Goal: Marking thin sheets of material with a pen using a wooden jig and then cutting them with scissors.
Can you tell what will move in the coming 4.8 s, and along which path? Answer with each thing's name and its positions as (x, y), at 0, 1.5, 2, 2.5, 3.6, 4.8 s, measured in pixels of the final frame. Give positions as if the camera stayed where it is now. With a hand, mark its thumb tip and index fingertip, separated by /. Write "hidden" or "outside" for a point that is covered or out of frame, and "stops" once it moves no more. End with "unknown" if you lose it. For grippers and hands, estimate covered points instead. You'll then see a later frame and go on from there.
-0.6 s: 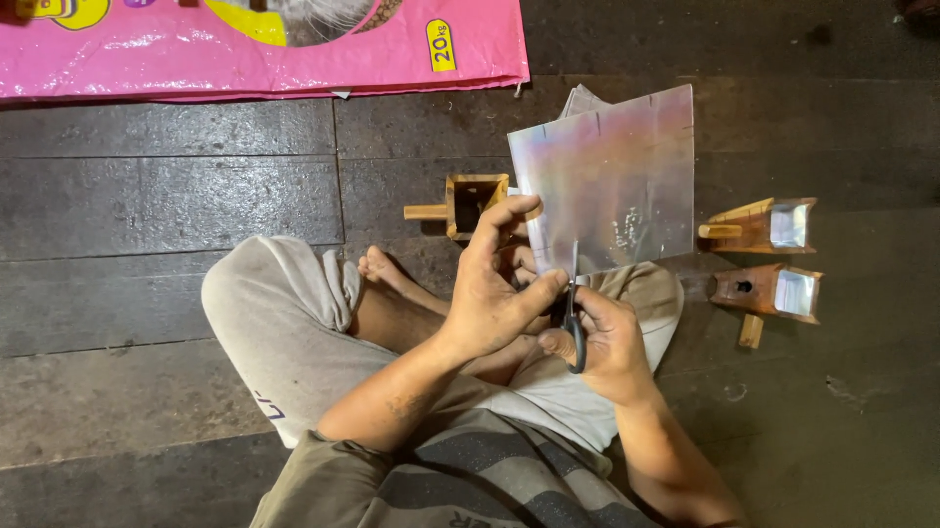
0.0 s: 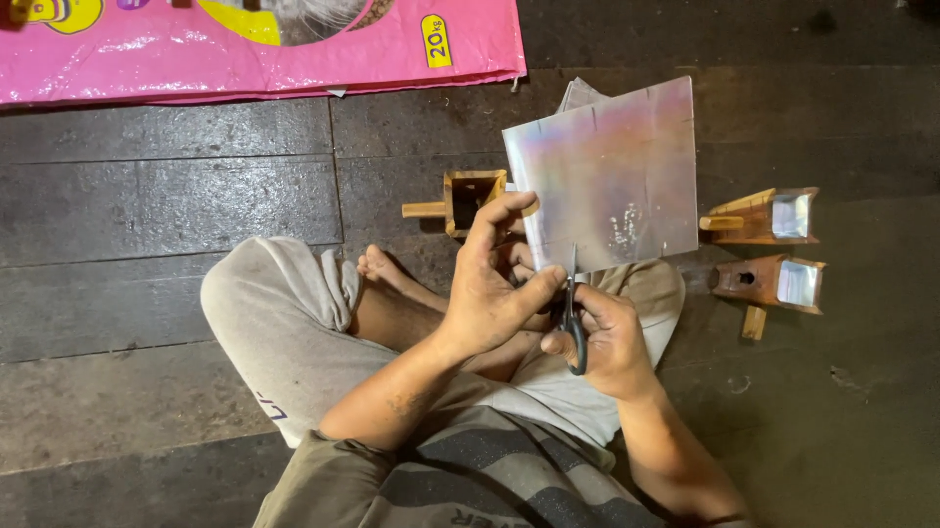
thin shiny marked sheet: (607, 179) (648, 174) (642, 185) (629, 187) (524, 166) (538, 179)
black-handled scissors: (573, 309) (595, 291) (590, 300) (577, 305) (551, 316) (570, 325)
left hand: (551, 270)/(521, 191) (481, 379)/(484, 378) unknown
right hand: (520, 344)/(534, 307) (556, 305)/(568, 289) (541, 324)/(558, 296) (531, 330)/(549, 298) (496, 352)/(512, 294) (510, 344)/(540, 317)

